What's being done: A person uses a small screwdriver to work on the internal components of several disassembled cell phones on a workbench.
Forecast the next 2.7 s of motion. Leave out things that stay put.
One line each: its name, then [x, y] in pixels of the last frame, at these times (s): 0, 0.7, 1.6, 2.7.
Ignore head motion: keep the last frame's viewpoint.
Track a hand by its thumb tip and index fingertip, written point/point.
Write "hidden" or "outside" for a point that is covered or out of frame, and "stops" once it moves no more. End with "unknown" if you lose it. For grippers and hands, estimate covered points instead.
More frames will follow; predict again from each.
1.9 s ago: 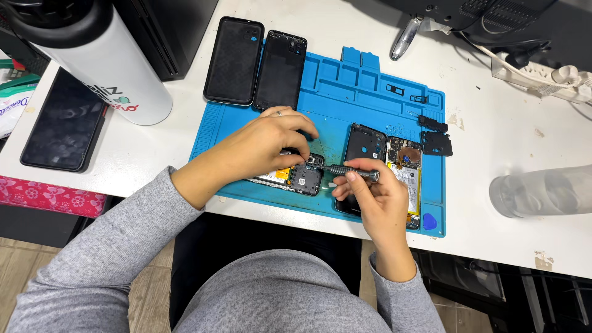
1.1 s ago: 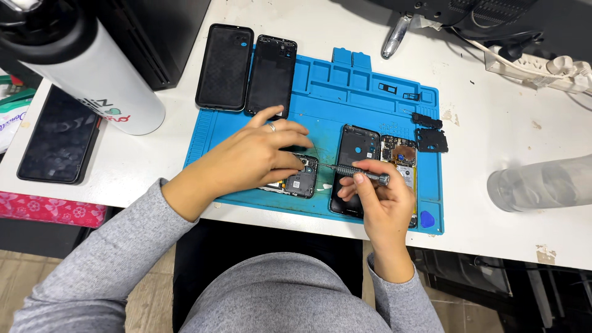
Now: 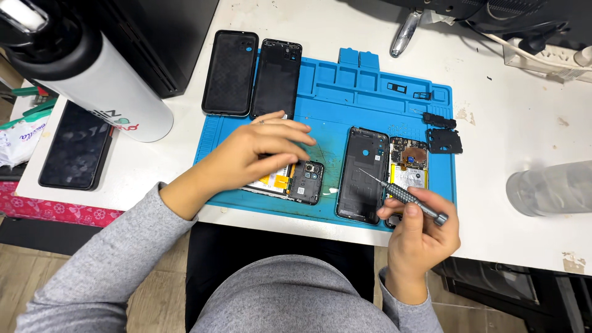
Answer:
left hand: [296, 161]/[308, 165] [313, 137]/[310, 136] [311, 93]/[316, 90] [313, 91]/[315, 92]

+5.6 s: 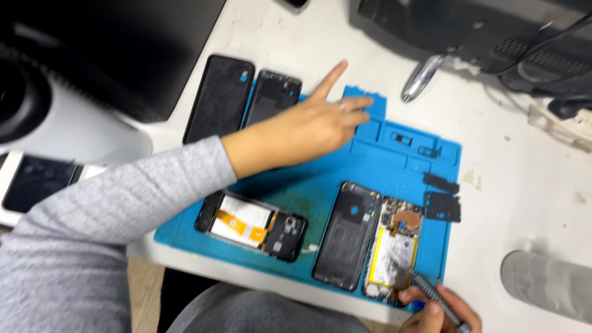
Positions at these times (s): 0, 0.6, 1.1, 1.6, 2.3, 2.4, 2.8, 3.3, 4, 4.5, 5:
small gray metal precision screwdriver: [433, 295] [434, 297] [423, 286] [423, 289] [424, 290] [424, 290] [423, 290] [419, 286] [417, 283] [418, 282] [421, 281]
left hand: [338, 131]/[331, 142] [281, 228]/[272, 230] [292, 220]/[279, 227] [294, 222]/[285, 224] [296, 215]/[279, 222] [295, 217]/[281, 224] [288, 220]/[283, 221] [289, 222]/[275, 230] [289, 219]/[277, 223] [286, 226]/[284, 229] [295, 216]/[296, 220]
right hand: [438, 296]/[447, 291] [430, 307]/[444, 295] [427, 294]/[433, 284] [427, 297]/[432, 288] [427, 298]/[430, 290] [428, 298]/[431, 290] [427, 298]/[432, 290] [422, 294]/[428, 284] [422, 290]/[427, 282] [423, 292]/[428, 282] [425, 287]/[429, 275]

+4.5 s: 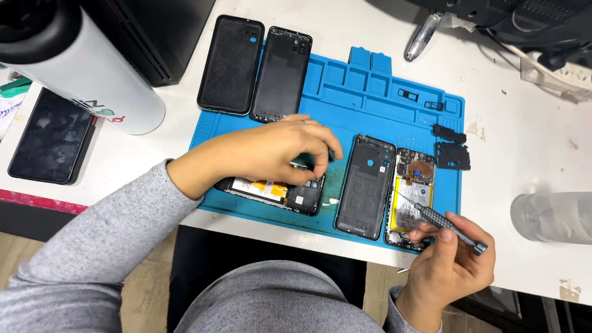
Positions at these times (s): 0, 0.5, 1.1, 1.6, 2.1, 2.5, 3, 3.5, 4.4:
left hand: [310, 179]/[308, 181] [323, 158]/[326, 159] [330, 160]/[335, 149] [328, 159]/[328, 155] [318, 183]/[315, 180] [318, 182]/[316, 182] [314, 185]/[313, 185] [312, 182]/[313, 183] [314, 186]/[317, 182]

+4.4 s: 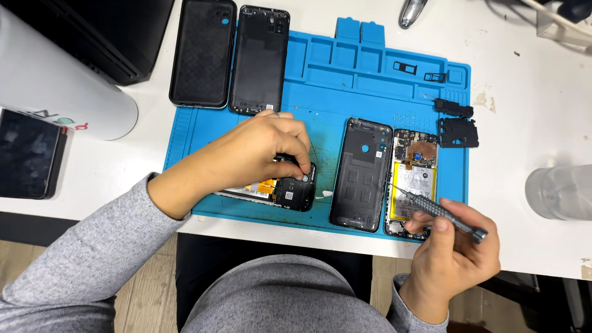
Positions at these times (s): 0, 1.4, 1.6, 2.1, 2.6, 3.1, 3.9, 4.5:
small gray metal precision screwdriver: [442, 214] [349, 147] [334, 130] [335, 131] [336, 132] [336, 134] [338, 136] [337, 142]
left hand: [303, 180]/[305, 175] [289, 178]/[303, 154] stops
right hand: [446, 216]/[450, 210] [352, 145]/[342, 145] [334, 122]/[328, 125] [338, 119]/[331, 123] [340, 119]/[333, 124] [341, 122]/[336, 127] [342, 124]/[337, 129] [340, 130]/[336, 136]

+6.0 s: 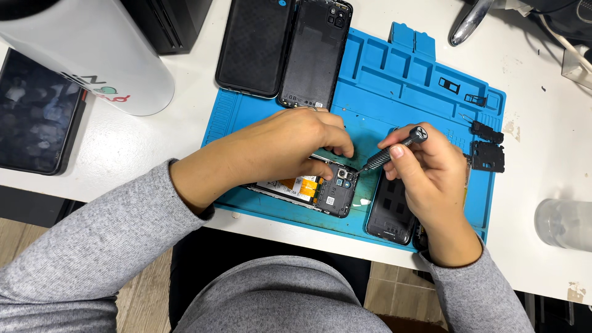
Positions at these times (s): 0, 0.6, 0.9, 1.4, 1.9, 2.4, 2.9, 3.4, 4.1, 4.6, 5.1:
small gray metal precision screwdriver: [388, 154] [388, 167] [383, 166] [386, 164] [387, 166] [386, 169] [384, 163] [375, 160] [381, 176] [381, 174] [388, 170]
left hand: [327, 181]/[345, 159] [326, 181]/[345, 158] [326, 180]/[344, 159] [327, 180]/[347, 157] [328, 181]/[349, 160] [329, 190]/[352, 165] [324, 189]/[347, 166] [343, 195]/[355, 168] [351, 178]/[356, 166] [306, 180]/[332, 148] [308, 183]/[330, 152]
right hand: [396, 143]/[387, 147] [372, 165]/[390, 162] [378, 164]/[378, 164] [377, 159]/[380, 160] [374, 163]/[373, 163] [366, 167]/[368, 164] [362, 158]/[365, 156] [355, 149]/[373, 165] [367, 186]/[355, 179] [387, 173]/[363, 176] [366, 164]/[359, 172]

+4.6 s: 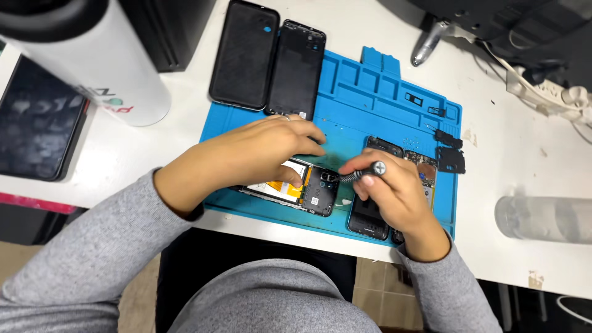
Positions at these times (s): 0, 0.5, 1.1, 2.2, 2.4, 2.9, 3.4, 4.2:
right hand: [364, 172]/[344, 177] [346, 166]/[340, 174] [344, 168]/[338, 171] [343, 161]/[336, 163] [348, 173]/[339, 176] [349, 165]/[337, 158] [344, 171]/[354, 183] [342, 167]/[336, 173]

